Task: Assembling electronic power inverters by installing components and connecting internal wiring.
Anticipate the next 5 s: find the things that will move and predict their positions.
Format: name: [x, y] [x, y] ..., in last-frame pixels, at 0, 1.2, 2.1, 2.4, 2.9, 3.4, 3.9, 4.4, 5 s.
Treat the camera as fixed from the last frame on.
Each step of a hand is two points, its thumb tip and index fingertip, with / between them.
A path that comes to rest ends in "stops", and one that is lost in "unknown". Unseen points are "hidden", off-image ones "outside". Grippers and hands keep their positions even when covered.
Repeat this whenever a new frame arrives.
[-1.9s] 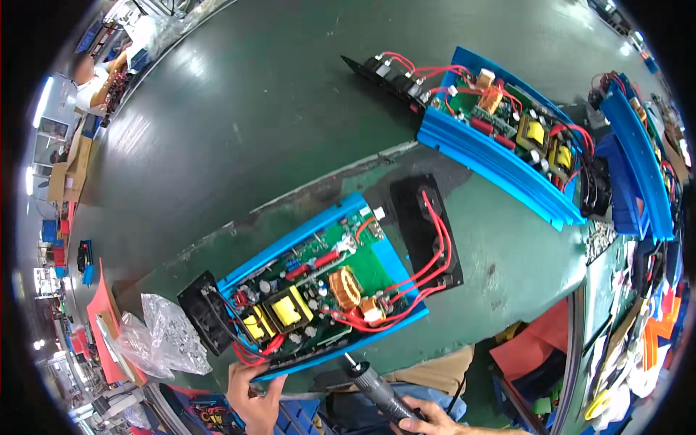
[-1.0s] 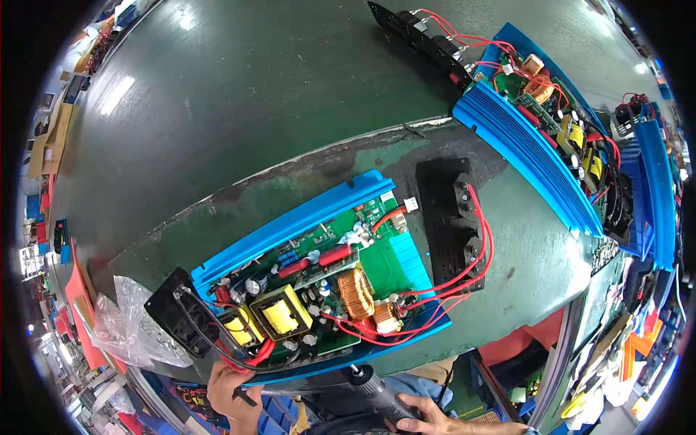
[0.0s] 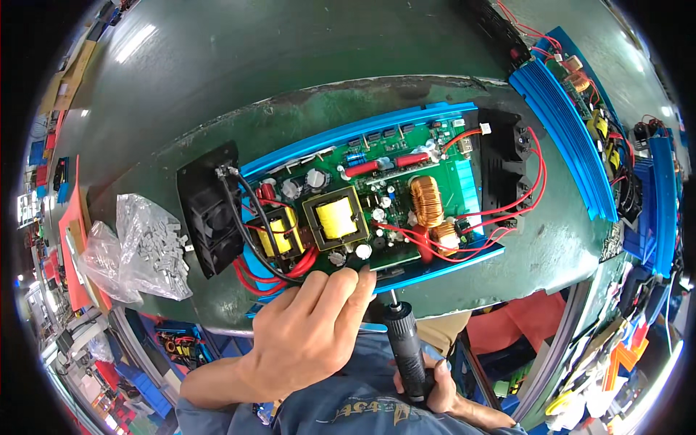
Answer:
blue inverter chassis with circuit board: [364, 207] [362, 208] [362, 208] [362, 208] [362, 208] [372, 195] stops
black electric screwdriver: [406, 348] [444, 320] [352, 337] [345, 335] [338, 336] [345, 352] [348, 358] [356, 354] [359, 335]
metal tweezers: [370, 326] [212, 288] stops
small metal clamp strip: hidden hidden [258, 269] [288, 280] hidden hidden hidden hidden hidden
left hand: [352, 305]/[365, 274] [221, 282]/[206, 266] [235, 281]/[237, 257] [262, 283]/[264, 278] [275, 276]/[267, 274] [283, 286]/[279, 278] [285, 288]/[281, 281] [285, 312]/[293, 278] [287, 306]/[295, 265]
right hand: [439, 364]/[389, 359] [466, 345]/[433, 331] [378, 368]/[375, 341] [371, 366]/[368, 340] [375, 363]/[349, 364] [379, 371]/[342, 364] [388, 367]/[332, 372] [387, 374]/[348, 359] [360, 377]/[368, 350]

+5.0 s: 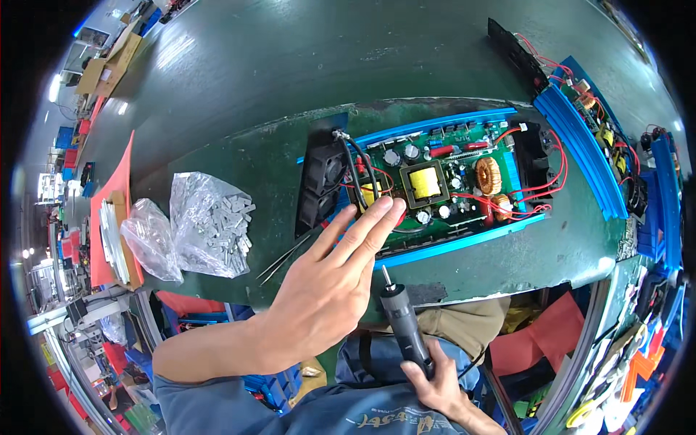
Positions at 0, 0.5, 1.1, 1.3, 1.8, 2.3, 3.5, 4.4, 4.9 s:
black electric screwdriver: [405, 326] [414, 343] [408, 346] [411, 346] [409, 336] [408, 347] [467, 335] [435, 322] [424, 318]
left hand: [360, 276]/[371, 239] [363, 280]/[362, 260] [356, 279]/[350, 263] [361, 279]/[354, 262] [353, 282]/[353, 250] [354, 286]/[359, 252] [238, 238]/[230, 221] [210, 232]/[209, 234] [372, 252]/[378, 243]
right hand: [403, 366]/[411, 343] [433, 368]/[395, 361] [418, 377]/[396, 362] [430, 376]/[393, 368] [402, 375]/[411, 349] [448, 348]/[382, 366] [485, 351]/[454, 345] [452, 346]/[441, 327] [447, 350]/[436, 330]

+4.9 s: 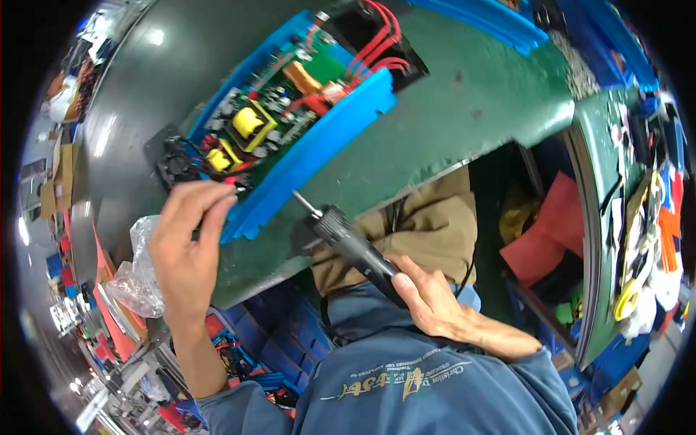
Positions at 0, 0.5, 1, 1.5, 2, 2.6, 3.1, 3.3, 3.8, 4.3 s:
black electric screwdriver: [357, 250] [351, 251] [352, 248] [365, 258] [370, 259] [375, 255] [417, 250] [381, 251] [349, 252] [338, 248]
small metal clamp strip: [238, 188] [270, 164] [278, 161] hidden hidden hidden hidden hidden hidden hidden
small metal clamp strip: hidden hidden hidden hidden hidden hidden hidden hidden [160, 196] [254, 180]
left hand: [225, 203]/[221, 192] [250, 173]/[247, 165] [256, 167]/[256, 157] [268, 178]/[264, 175] [261, 197]/[275, 177] [272, 188]/[278, 170] [170, 230]/[162, 221] [171, 234]/[168, 229] [143, 213]/[146, 200] [226, 182]/[229, 171]
right hand: [395, 276]/[383, 260] [390, 271]/[372, 256] [391, 263]/[369, 262] [406, 256]/[368, 284] [416, 254]/[374, 284] [412, 243]/[363, 286] [454, 254]/[425, 264] [419, 265]/[403, 267] [381, 272]/[366, 259] [372, 267]/[360, 256]

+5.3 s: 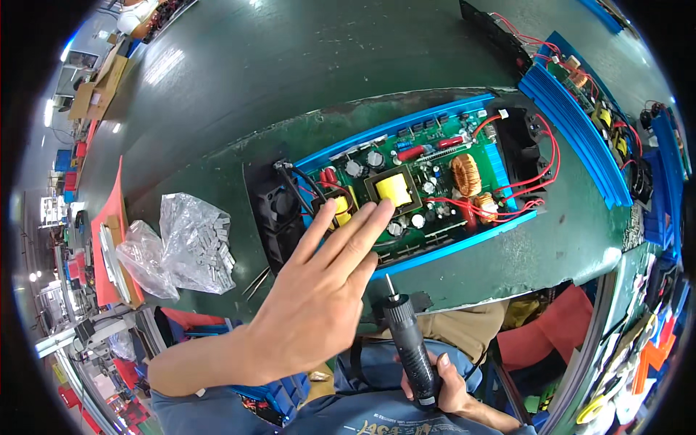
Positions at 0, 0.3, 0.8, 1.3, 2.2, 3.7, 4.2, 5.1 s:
blue inverter chassis with circuit board: [408, 190] [406, 193] [415, 195] [408, 186] [446, 195] [445, 220] [456, 243] [423, 204]
black electric screwdriver: [411, 348] [408, 351] [443, 344] [586, 257] stops
metal tweezers: [258, 283] [258, 283] [258, 283] [258, 283] [258, 283] [258, 283] [258, 283] [252, 266]
left hand: [347, 292]/[364, 265] [360, 292]/[366, 267] [370, 254]/[372, 236] [391, 128]/[340, 143] [400, 242]/[431, 264] [546, 231]/[538, 207] [372, 271]/[366, 265] [272, 280]/[269, 266]
right hand: [446, 351]/[392, 357] [436, 359]/[394, 362] [471, 360]/[434, 358] [595, 297]/[618, 277] unknown

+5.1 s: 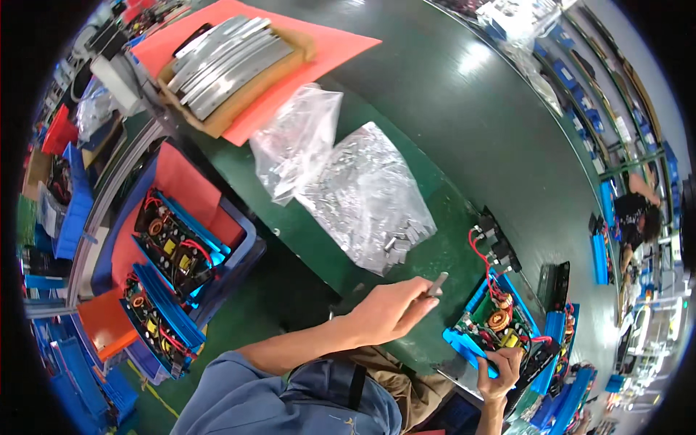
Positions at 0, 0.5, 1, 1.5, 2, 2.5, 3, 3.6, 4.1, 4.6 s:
black electric screwdriver: [518, 396] [518, 396] [518, 396] [518, 396] [518, 396] [518, 396] [498, 393] [425, 389] [434, 396] [422, 410]
metal tweezers: [433, 288] [420, 308] [419, 304] [376, 281] [486, 350] [489, 364] [496, 341] [496, 341] [498, 338] [486, 359]
small metal clamp strip: hidden hidden hidden hidden [484, 382] [490, 387] [493, 355] [486, 345] [490, 343] [496, 364]
left hand: [427, 305]/[429, 294] [418, 322]/[416, 320] [417, 316]/[417, 315] [379, 278]/[382, 278] [485, 359]/[488, 348] [490, 374]/[490, 364] [492, 344]/[498, 341] [492, 340]/[498, 335] [489, 339]/[497, 335] [483, 360]/[498, 357]
right hand: [478, 359]/[486, 355] [391, 241]/[378, 208] [405, 261]/[397, 244] [437, 283]/[446, 270] [484, 387]/[488, 378] [485, 390]/[493, 382] [481, 407]/[500, 405] [408, 410]/[415, 398] [441, 418]/[413, 402] [432, 424]/[404, 412]

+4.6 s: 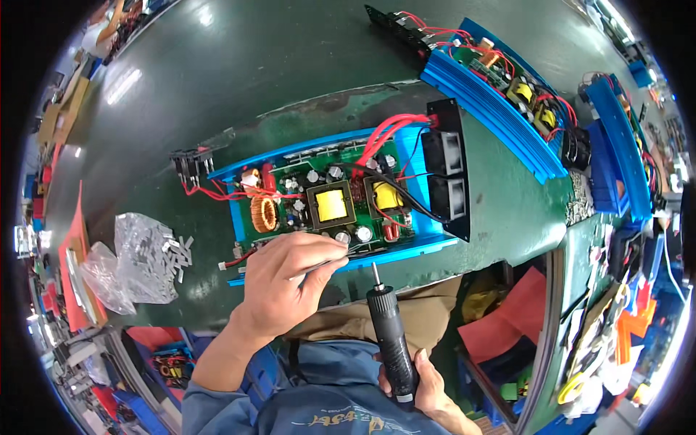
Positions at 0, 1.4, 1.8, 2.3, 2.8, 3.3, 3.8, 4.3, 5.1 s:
black electric screwdriver: [390, 339] [389, 338] [391, 339] [395, 336] [415, 317] [415, 321] [387, 329] [367, 320] [364, 319]
metal tweezers: [321, 264] [322, 275] [338, 286] [361, 301] [271, 285] [207, 269] [207, 269] [207, 269] hidden
small metal clamp strip: hidden hidden hidden hidden hidden hidden hidden [290, 218] [333, 228]
left hand: [337, 259]/[333, 248] [342, 268]/[343, 256] [328, 272]/[336, 251] [340, 279]/[355, 250] [345, 260]/[342, 247] [175, 261]/[164, 249] [149, 264]/[144, 257] [267, 225]/[269, 209] [319, 230]/[320, 222]
right hand: [420, 348]/[371, 355] [415, 361]/[378, 348] [386, 375]/[379, 354] [419, 354]/[388, 349] [433, 329]/[398, 325] [435, 340]/[407, 333] [409, 354]/[384, 339] [390, 347]/[376, 325] [399, 336]/[362, 339]

